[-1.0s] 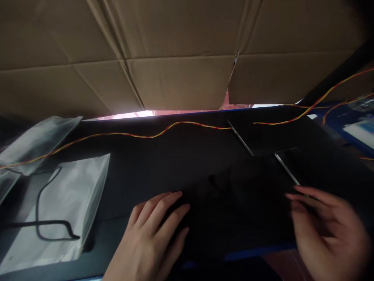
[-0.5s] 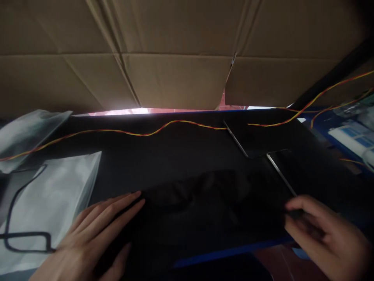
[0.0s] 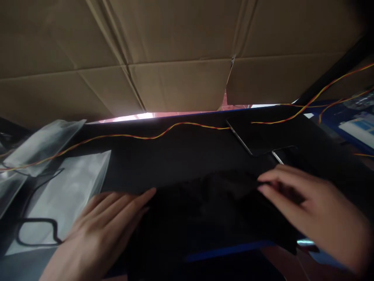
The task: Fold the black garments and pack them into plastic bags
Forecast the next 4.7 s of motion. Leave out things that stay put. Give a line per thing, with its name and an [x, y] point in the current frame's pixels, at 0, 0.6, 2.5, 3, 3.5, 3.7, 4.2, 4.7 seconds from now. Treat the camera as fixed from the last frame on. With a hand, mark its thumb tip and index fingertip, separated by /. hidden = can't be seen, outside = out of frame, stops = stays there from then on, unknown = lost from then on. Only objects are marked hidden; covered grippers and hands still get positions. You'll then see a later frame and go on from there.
black garment: [210, 215] [210, 213] [204, 205] [207, 203] [205, 206] [207, 203] [218, 204] [204, 202]
left hand: [140, 199]/[153, 178] [168, 259]/[176, 204] [151, 167]/[162, 152] [160, 255]/[171, 221] unknown
right hand: [257, 176]/[256, 177] [239, 229]/[234, 188] [240, 155]/[228, 152] [243, 240]/[231, 220] [240, 200]/[233, 187] [233, 204]/[222, 187] [273, 183]/[281, 170] [234, 204]/[228, 185]

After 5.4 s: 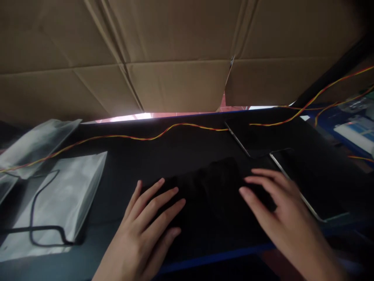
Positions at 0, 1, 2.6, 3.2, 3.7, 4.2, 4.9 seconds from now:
black garment: [202, 205] [198, 199] [190, 209] [202, 204] [202, 205] [214, 228] [201, 216]
frosted plastic zip bag with logo: [58, 203] [58, 203] [133, 201] [155, 215] [141, 210] [129, 205] [150, 211]
left hand: [168, 226]/[184, 204] [197, 213]/[200, 180] [142, 229]/[160, 201] [167, 233]/[177, 202] unknown
right hand: [243, 188]/[244, 180] [217, 209]/[195, 188] [206, 215]/[188, 206] [195, 217]/[183, 219] [192, 251]/[188, 208] [241, 259]/[221, 234] [185, 271]/[177, 221]

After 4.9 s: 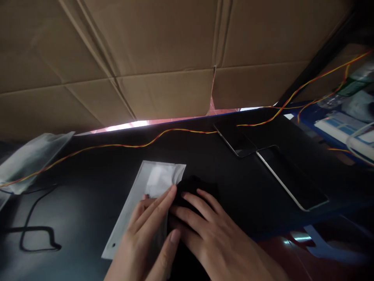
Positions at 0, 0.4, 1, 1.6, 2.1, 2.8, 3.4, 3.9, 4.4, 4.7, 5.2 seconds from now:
black garment: [193, 215] [194, 214] [193, 211] [192, 213] [188, 219] [183, 223] hidden hidden hidden hidden hidden
frosted plastic zip bag with logo: [145, 215] [147, 212] [151, 220] [157, 222] [152, 224] [151, 226] [152, 226] [156, 222] [160, 227] [156, 225] [163, 227]
left hand: [167, 232]/[171, 196] [166, 216]/[173, 193] [168, 226]/[166, 189] outside/[168, 188] [182, 279]/[165, 187] outside/[168, 193] outside/[167, 195] outside/[164, 194] outside/[167, 196] outside/[161, 193] outside/[170, 193]
right hand: [178, 268]/[170, 222] [177, 272]/[177, 207] [176, 235]/[165, 215] [172, 252]/[166, 234] [178, 224]/[167, 212] [166, 234]/[159, 210] [159, 231]/[150, 199] [148, 247]/[133, 219] [160, 259]/[153, 240] [163, 235]/[153, 199] [184, 241]/[173, 199]

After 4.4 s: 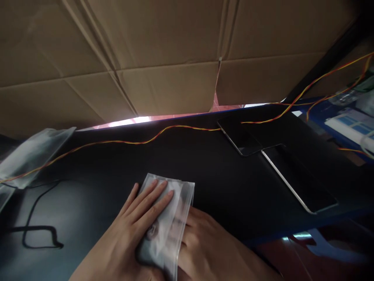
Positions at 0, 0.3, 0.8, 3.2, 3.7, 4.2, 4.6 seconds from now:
frosted plastic zip bag with logo: [161, 226] [157, 225] [164, 226] [169, 234] [145, 198] [107, 202] [68, 206]
left hand: outside/[168, 194] outside/[162, 191] [178, 280]/[171, 191] unknown
right hand: [161, 259]/[154, 238] [164, 234]/[154, 197] [185, 239]/[175, 198] [227, 193]/[217, 194] [219, 194]/[211, 180] [220, 195]/[212, 180] [199, 207]/[198, 177]

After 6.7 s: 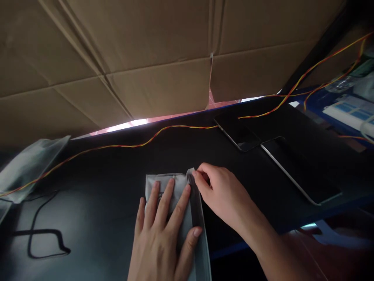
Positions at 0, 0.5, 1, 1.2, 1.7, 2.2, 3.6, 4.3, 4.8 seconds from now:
black garment: hidden hidden hidden [201, 217] [201, 188] [198, 190] [199, 204] [205, 212] [199, 216]
frosted plastic zip bag with logo: [174, 228] [172, 227] [173, 228] [171, 230] [80, 227] [53, 229] stops
left hand: [188, 223]/[190, 189] [181, 213]/[184, 183] [179, 213]/[181, 182] [178, 225]/[180, 189] [103, 216]/[104, 190] [154, 241]/[172, 223] [147, 198]/[148, 166] [155, 249]/[161, 205] [174, 239]/[166, 193]
right hand: [196, 170]/[199, 185] [203, 210]/[207, 223] [220, 224]/[207, 227] [201, 218]/[186, 197] [212, 188]/[213, 181] [191, 193]/[189, 186] [251, 149]/[245, 132] [299, 204]/[272, 193] [216, 234]/[213, 173]

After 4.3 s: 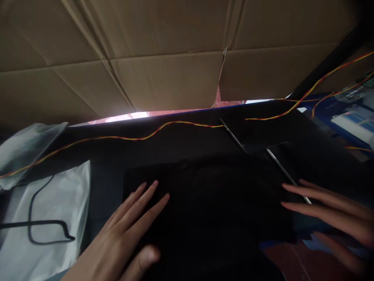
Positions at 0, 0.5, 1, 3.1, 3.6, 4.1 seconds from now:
black garment: [207, 215] [200, 218] [200, 217] [203, 209] [202, 211] [202, 215]
left hand: [152, 249]/[161, 203] [172, 239]/[167, 191] [172, 225]/[168, 183] unknown
right hand: [306, 214]/[277, 200] [216, 237]/[218, 174] [207, 235]/[203, 182] [241, 234]/[233, 226] [238, 229]/[232, 230] [234, 194]/[226, 184]

